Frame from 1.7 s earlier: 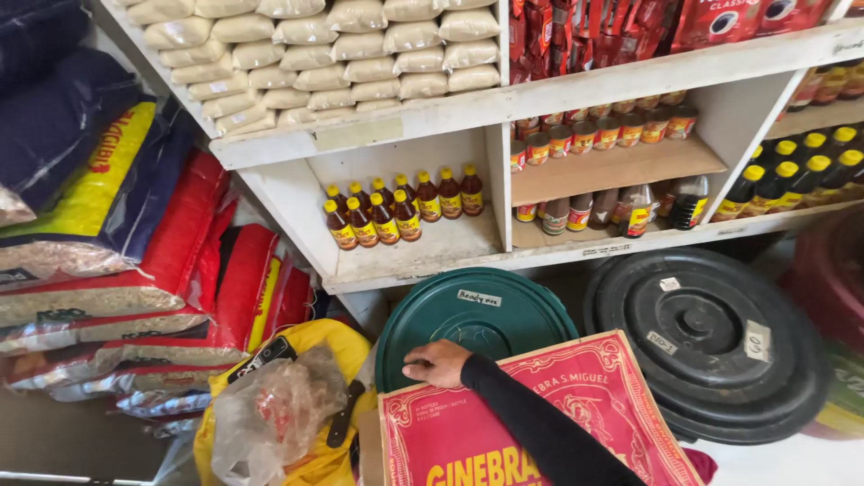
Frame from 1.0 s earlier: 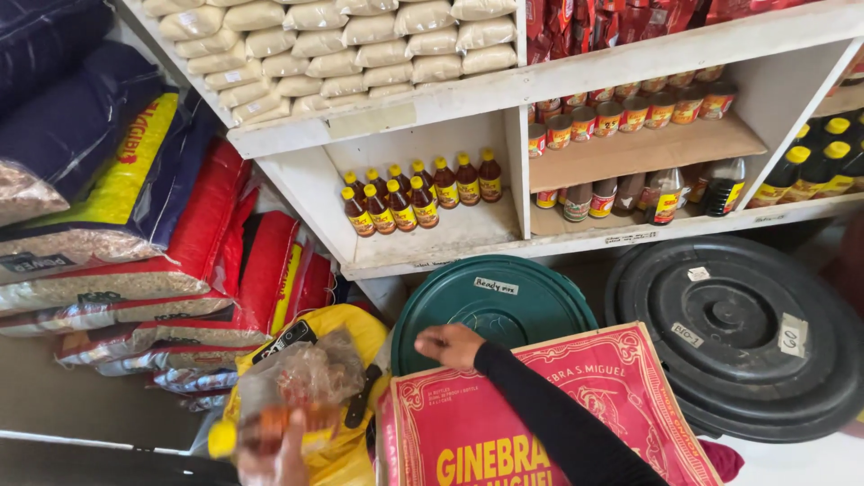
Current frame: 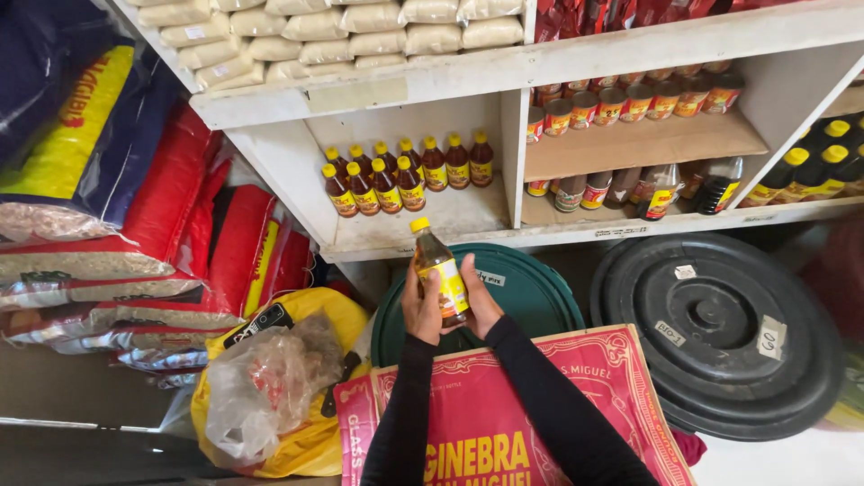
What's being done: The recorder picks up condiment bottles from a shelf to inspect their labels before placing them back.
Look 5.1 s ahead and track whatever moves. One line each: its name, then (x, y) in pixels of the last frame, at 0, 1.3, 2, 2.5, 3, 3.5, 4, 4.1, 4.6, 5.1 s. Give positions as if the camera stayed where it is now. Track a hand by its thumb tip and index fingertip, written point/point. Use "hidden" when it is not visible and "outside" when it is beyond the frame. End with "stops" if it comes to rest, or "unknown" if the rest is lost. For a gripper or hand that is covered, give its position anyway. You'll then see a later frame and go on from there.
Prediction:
yellow-capped brown sauce bottle: (440, 274) (459, 270) (451, 263) (435, 254) (427, 214) (428, 194) (435, 192) (431, 191) (427, 184) (426, 184)
left hand: (433, 271)/(425, 249) (433, 275)/(443, 267) (473, 291)/(448, 276) (454, 279)/(439, 278) (449, 243)/(424, 236) (442, 231)/(419, 213) (446, 237)/(423, 207) (446, 236)/(421, 209) (443, 233)/(419, 203) (444, 235)/(415, 205)
right hand: (467, 259)/(435, 275) (463, 270)/(445, 271) (476, 254)/(456, 258) (459, 267)/(464, 263) (449, 232)/(448, 233) (450, 209)/(444, 215) (450, 205)/(447, 213) (451, 201)/(437, 213) (454, 196)/(449, 202) (450, 196)/(442, 204)

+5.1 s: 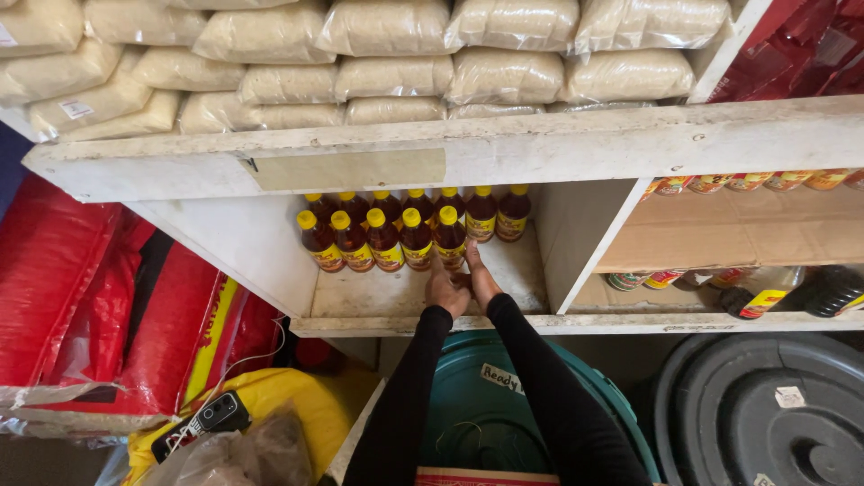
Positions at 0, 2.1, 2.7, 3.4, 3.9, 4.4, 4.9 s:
yellow-capped brown sauce bottle: (451, 238) (468, 284) stops
yellow-capped brown sauce bottle: hidden hidden outside outside (478, 395) (481, 412) (480, 406)
left hand: (463, 288)/(427, 245) outside outside (314, 480)/outside (498, 391)/(468, 344) (432, 386)/(464, 351) (435, 372)/(459, 359)
right hand: (475, 241)/(461, 243) (453, 484)/(458, 445) (449, 483)/(456, 445) outside/(450, 423) (507, 385)/(466, 395) (511, 377)/(474, 369) (518, 372)/(470, 385)

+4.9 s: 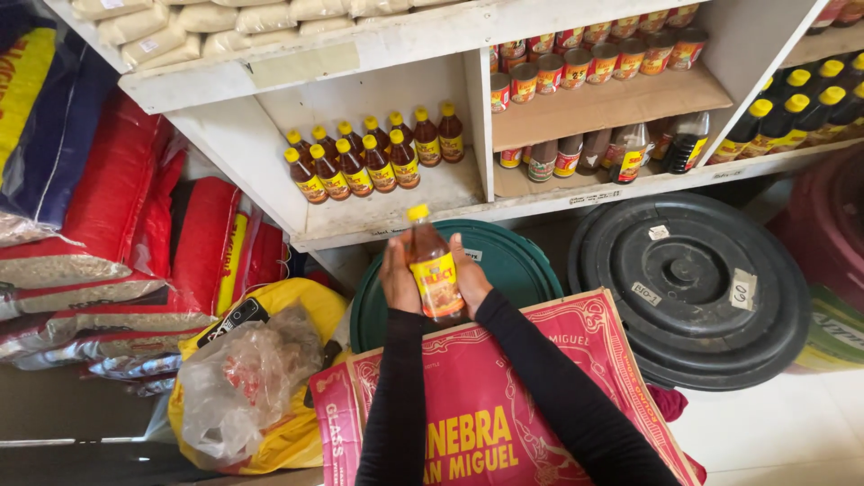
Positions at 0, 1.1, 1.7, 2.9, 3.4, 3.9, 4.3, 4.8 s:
yellow-capped brown sauce bottle: (433, 266) (451, 250) (436, 249) (414, 241) (437, 241) (461, 234) stops
left hand: (394, 241)/(413, 235) (415, 249)/(443, 237) (403, 249)/(436, 240) (385, 251)/(410, 256) (411, 248)/(418, 247) (443, 261)/(443, 245) (445, 263)/(444, 247) (439, 266)/(442, 255)
right hand: (457, 237)/(427, 258) (479, 219)/(440, 228) (457, 227)/(450, 228) (414, 268)/(421, 241) (432, 245)/(433, 239) (461, 222)/(459, 224) (462, 223)/(457, 222) (458, 229)/(455, 232)

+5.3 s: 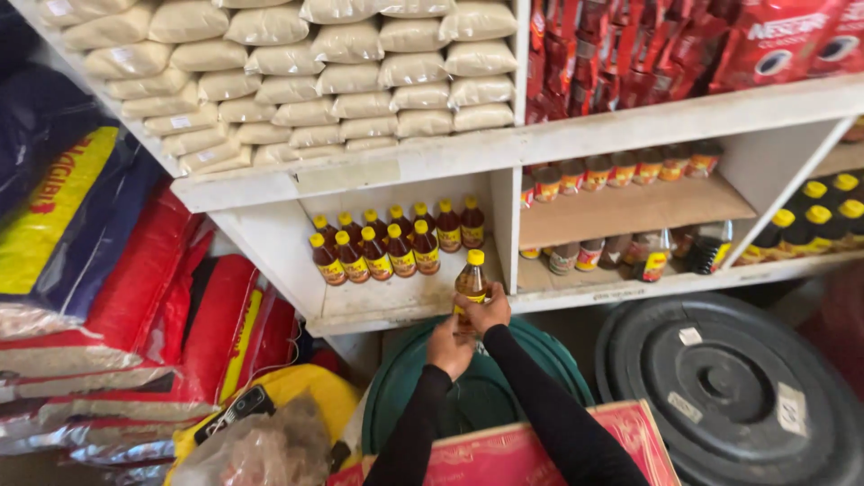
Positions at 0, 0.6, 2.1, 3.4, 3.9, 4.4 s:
yellow-capped brown sauce bottle: (471, 288) (468, 262) (449, 265) stops
left hand: (470, 336)/(470, 321) (473, 317)/(456, 283) (453, 319)/(444, 293) unknown
right hand: (456, 296)/(481, 290) (454, 270)/(482, 261) (450, 285)/(475, 277) (420, 460)/(425, 435) (419, 466)/(427, 441) (418, 452)/(426, 428)

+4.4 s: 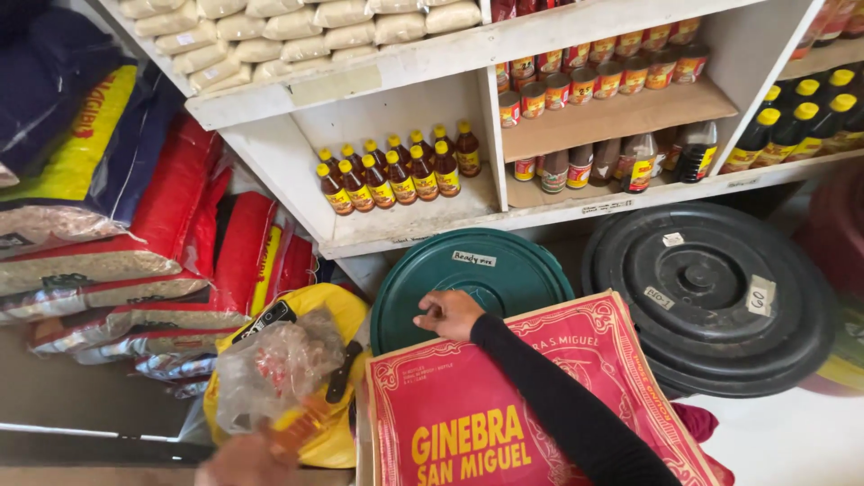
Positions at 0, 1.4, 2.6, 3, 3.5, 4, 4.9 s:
yellow-capped brown sauce bottle: hidden (450, 268) (429, 263) (439, 262) (465, 226) (468, 188) (470, 190)
right hand: (415, 323)/(423, 307) (470, 254)/(441, 276) (467, 258)/(463, 269) (439, 291)/(444, 272) (450, 249)/(468, 230) (458, 206)/(482, 190) (464, 206)/(486, 186)

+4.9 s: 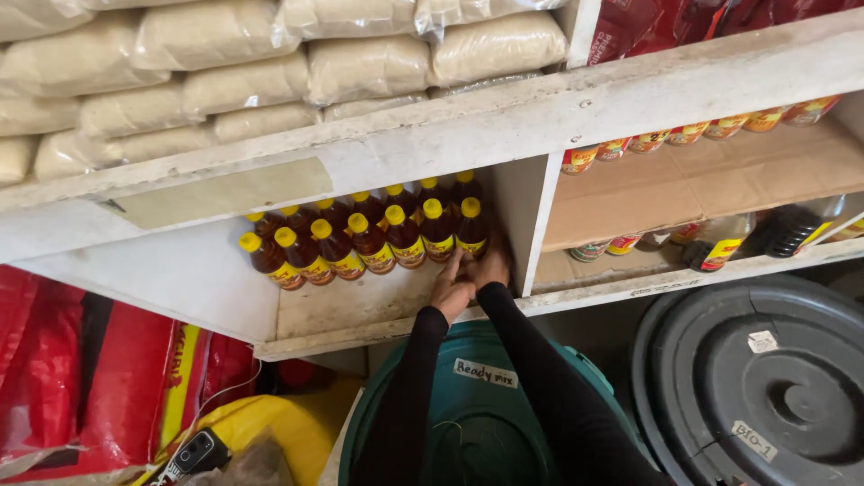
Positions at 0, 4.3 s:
yellow-capped brown sauce bottle: (471, 229) (465, 311)
left hand: (471, 289)/(460, 245) outside
right hand: (462, 251)/(491, 224) outside

